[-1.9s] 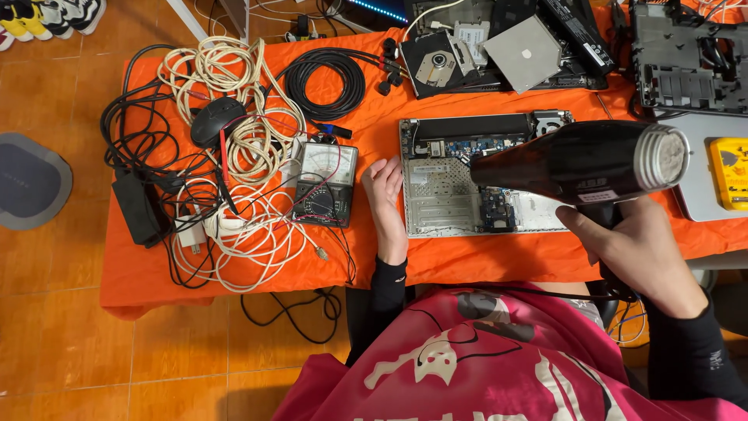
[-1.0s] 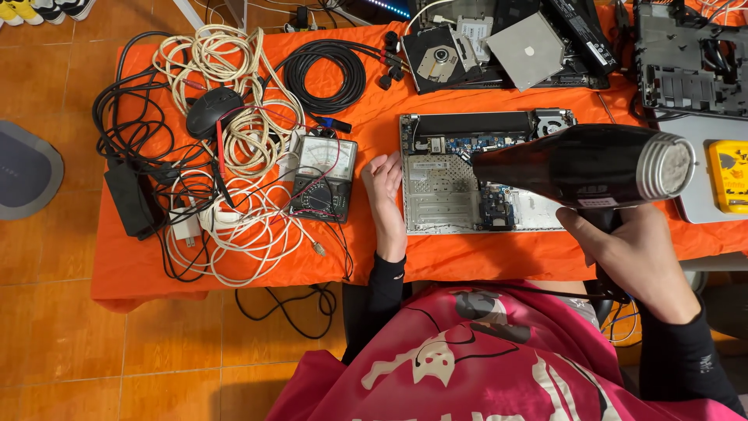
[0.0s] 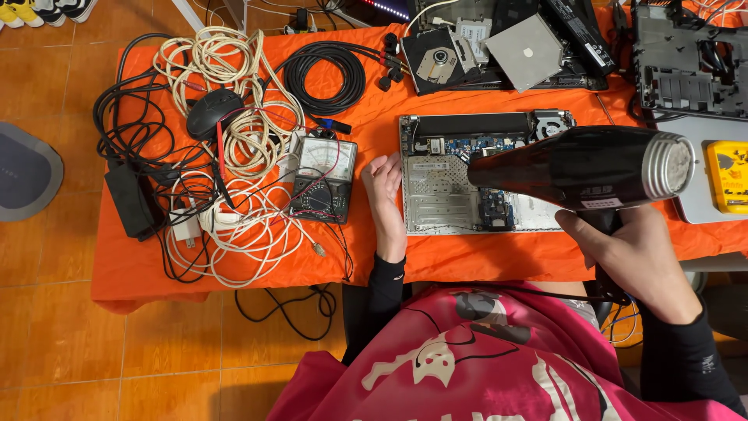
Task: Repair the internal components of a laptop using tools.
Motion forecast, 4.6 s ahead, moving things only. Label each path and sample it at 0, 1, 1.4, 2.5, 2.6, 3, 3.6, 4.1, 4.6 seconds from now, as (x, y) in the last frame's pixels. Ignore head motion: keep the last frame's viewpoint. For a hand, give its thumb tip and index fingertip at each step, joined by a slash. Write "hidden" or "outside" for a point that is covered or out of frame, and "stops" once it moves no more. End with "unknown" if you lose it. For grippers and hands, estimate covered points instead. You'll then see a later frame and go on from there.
black hair dryer: (591, 170) (595, 166) (583, 166) (603, 212) (611, 216) (706, 222) (700, 229) (562, 231) (484, 146)
left hand: (379, 170)/(385, 156) (379, 170)/(384, 156) (380, 170)/(385, 156) (379, 170)/(383, 156) (379, 170)/(383, 156) (378, 172)/(385, 157) (380, 172)/(386, 158) (371, 169)/(387, 155) (362, 174)/(380, 156)
right hand: (564, 220)/(574, 221) (567, 217)/(577, 223) (559, 216)/(569, 217) (583, 257)/(591, 248) (591, 258)/(602, 251) (671, 266)/(683, 293) (672, 280)/(696, 321) (553, 281)/(549, 260) (482, 197)/(490, 178)

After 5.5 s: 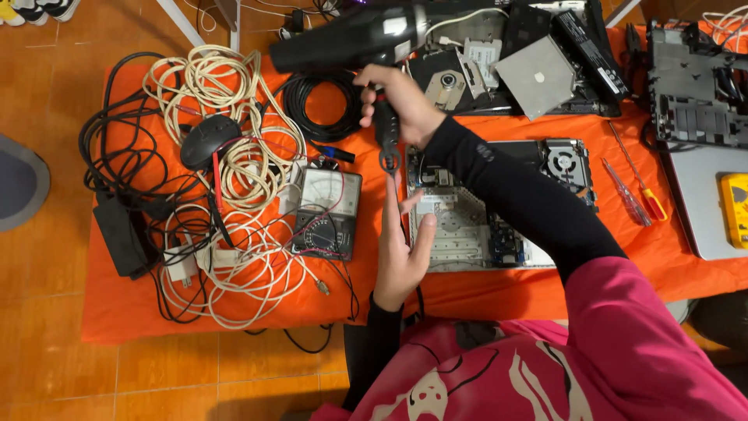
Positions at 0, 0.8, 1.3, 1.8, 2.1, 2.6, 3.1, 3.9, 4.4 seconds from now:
black hair dryer: (356, 41) (331, 72) stops
clear-handled tester screwdriver: (626, 193) (626, 193) (626, 193) (626, 193) (626, 193) (626, 193) (627, 165) (568, 166) (576, 150)
left hand: (428, 218)/(390, 175) (394, 195)/(388, 165) (517, 210)/(490, 156) (517, 261)/(506, 203) (524, 260)/(508, 192) (520, 248)/(490, 198) (530, 247)/(499, 193) (516, 234)/(498, 186) (459, 191)/(427, 159)
right hand: (360, 77)/(362, 83) (539, 94)/(521, 86) (617, 128)/(607, 126) (604, 162)/(595, 153) (597, 159)/(591, 148) (646, 166)/(649, 156) (620, 179)/(628, 176) (558, 174)/(558, 163) (574, 157)/(567, 152)

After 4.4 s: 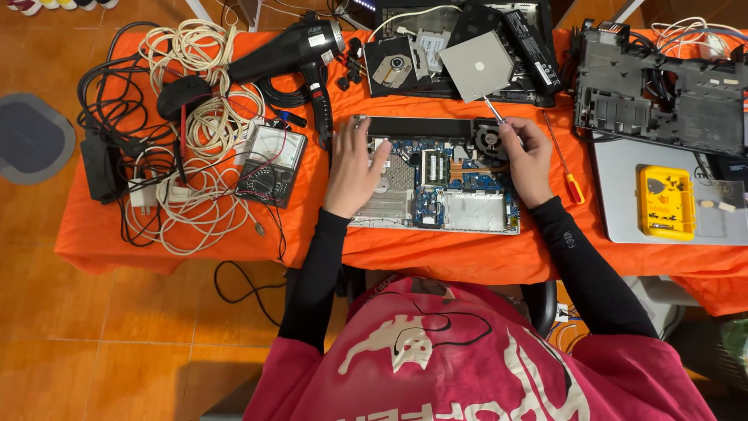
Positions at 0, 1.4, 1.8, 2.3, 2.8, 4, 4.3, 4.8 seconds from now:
clear-handled tester screwdriver: (500, 119) (477, 115) (477, 112) (478, 108) (478, 107) (491, 102) (490, 104) (490, 109)
left hand: (390, 149)/(370, 122) (429, 169)/(412, 139) (426, 148)/(411, 118) (431, 118)/(425, 83) (438, 150)/(440, 105) (422, 181)/(444, 116) stops
right hand: (503, 129)/(500, 125) (480, 123)/(479, 120) (479, 120)/(480, 113) (481, 117)/(481, 109) (481, 115)/(482, 106) (490, 110)/(490, 105) (490, 110)/(489, 105) (488, 117)/(487, 109)

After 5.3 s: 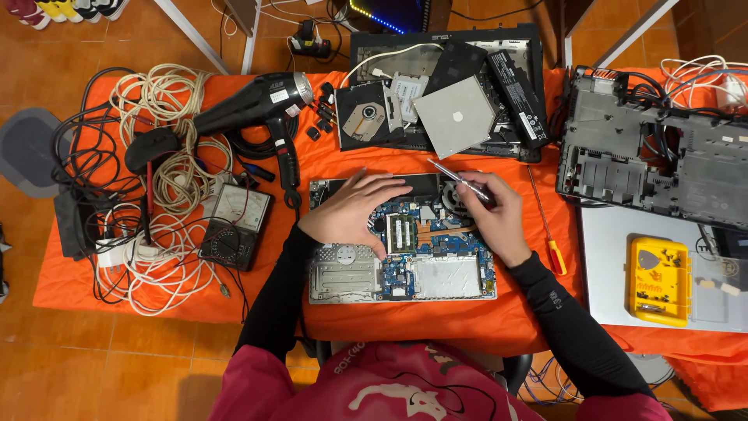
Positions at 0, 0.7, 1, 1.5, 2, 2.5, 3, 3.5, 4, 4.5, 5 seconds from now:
left hand: (381, 263)/(409, 187) (397, 245)/(404, 200) (399, 248)/(408, 203) (397, 248)/(405, 199) (396, 248)/(400, 203) (398, 250)/(397, 205) (398, 249)/(397, 204) (398, 247)/(398, 203) (399, 245)/(398, 201) (396, 248)/(396, 202) (393, 252)/(394, 202)

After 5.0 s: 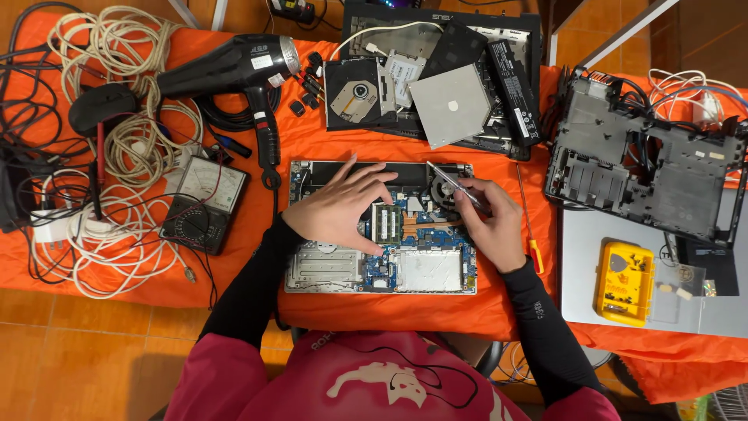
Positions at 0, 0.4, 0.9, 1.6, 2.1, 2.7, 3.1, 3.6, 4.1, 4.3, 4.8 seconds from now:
clear-handled tester screwdriver: (456, 185) (458, 187) (460, 180) (429, 253) (423, 255) (421, 250) (422, 253) (415, 257) (420, 249) (428, 247) (429, 245)
left hand: (377, 257)/(382, 204) (372, 258)/(385, 207) (372, 257)/(384, 208) (378, 255)/(384, 208) (377, 254)/(384, 206) (379, 252)/(388, 205) (384, 254)/(387, 206) (377, 255)/(381, 209) (385, 245)/(386, 197) stops
right hand: (458, 195)/(463, 183) (460, 194)/(465, 185) (463, 192)/(466, 182) (430, 260)/(430, 247) (428, 260)/(424, 249) (429, 262)/(425, 250) (428, 263)/(425, 253) (416, 268)/(416, 256) (424, 263)/(421, 252) (428, 259)/(425, 250) (433, 253)/(431, 241)

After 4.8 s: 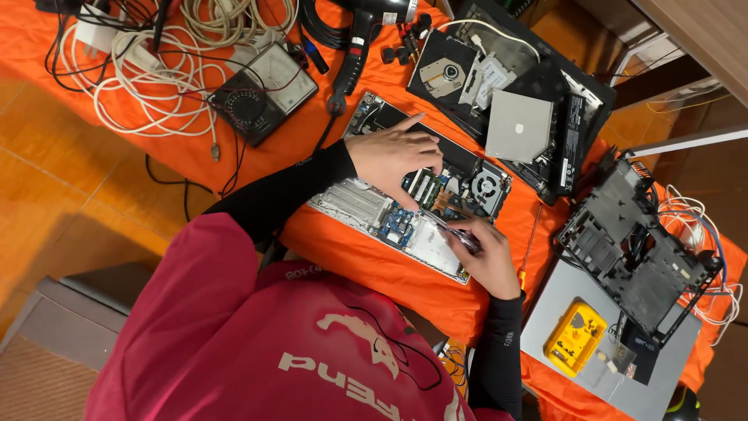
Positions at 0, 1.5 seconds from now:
clear-handled tester screwdriver: (449, 228) (508, 200)
left hand: (411, 210)/(429, 172) (439, 219)/(454, 178)
right hand: (448, 237)/(453, 225) (506, 207)/(514, 200)

